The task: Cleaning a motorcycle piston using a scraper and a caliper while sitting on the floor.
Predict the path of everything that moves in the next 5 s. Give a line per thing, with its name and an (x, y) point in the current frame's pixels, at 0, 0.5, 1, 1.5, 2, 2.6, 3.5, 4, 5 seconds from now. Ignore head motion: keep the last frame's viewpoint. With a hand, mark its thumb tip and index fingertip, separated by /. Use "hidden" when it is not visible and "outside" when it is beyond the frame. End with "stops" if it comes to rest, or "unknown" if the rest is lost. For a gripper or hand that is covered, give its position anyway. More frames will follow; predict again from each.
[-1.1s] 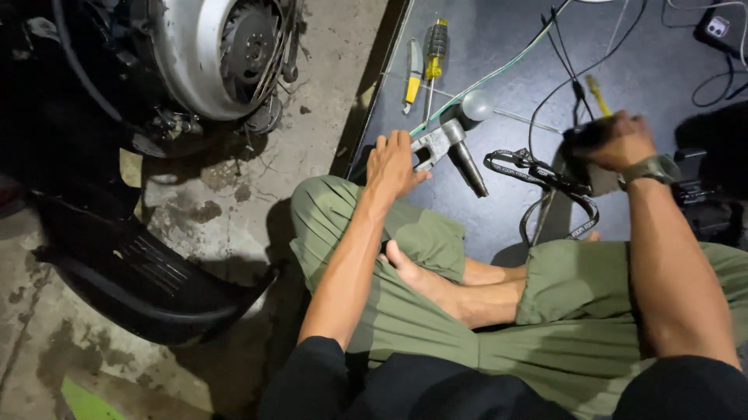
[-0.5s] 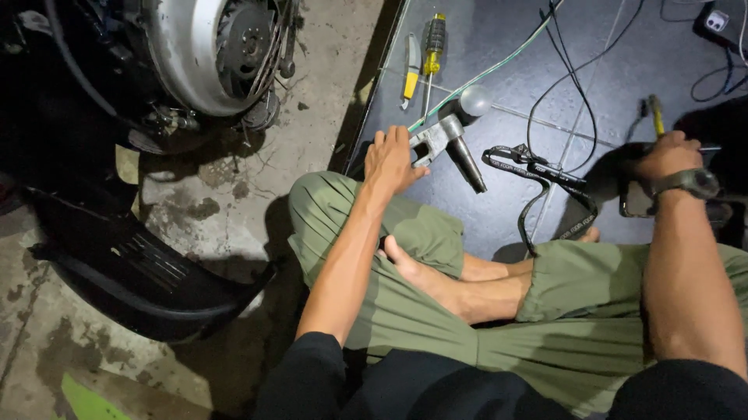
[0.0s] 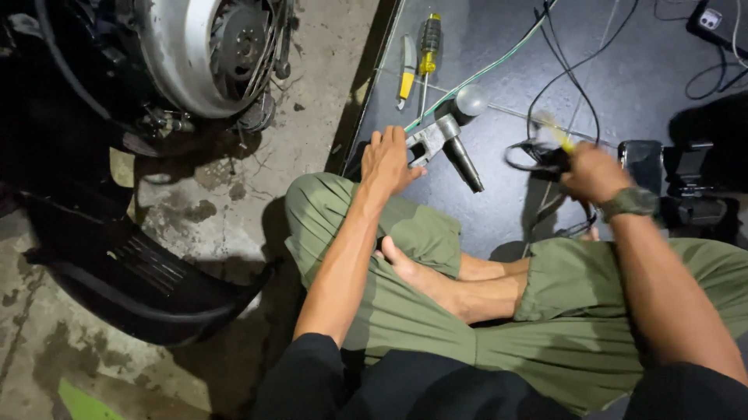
yellow-handled wire brush: (561, 139) (679, 125) (691, 75) (528, 112) (464, 137) (453, 141) (443, 157) (442, 148) (440, 151)
black lanyard with white lettering: (552, 169) (602, 169) (605, 157) (597, 137) stops
right hand: (572, 178)/(584, 161) (661, 168)/(692, 154) (668, 104)/(686, 105) (525, 133)/(540, 136) (469, 162)/(474, 149) (467, 164)/(470, 156) (458, 176)/(462, 170) (455, 172)/(459, 164) (455, 175)/(458, 166)

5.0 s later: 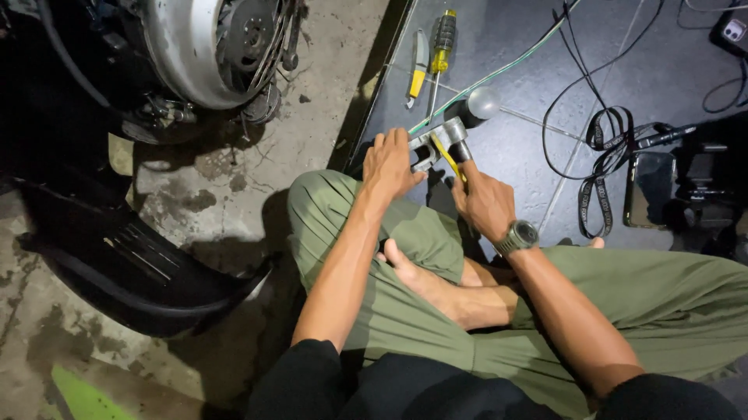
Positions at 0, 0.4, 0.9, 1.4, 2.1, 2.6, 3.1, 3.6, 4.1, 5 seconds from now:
yellow-handled wire brush: (448, 157) (449, 155) (461, 150) (461, 153) (462, 157) (457, 160) stops

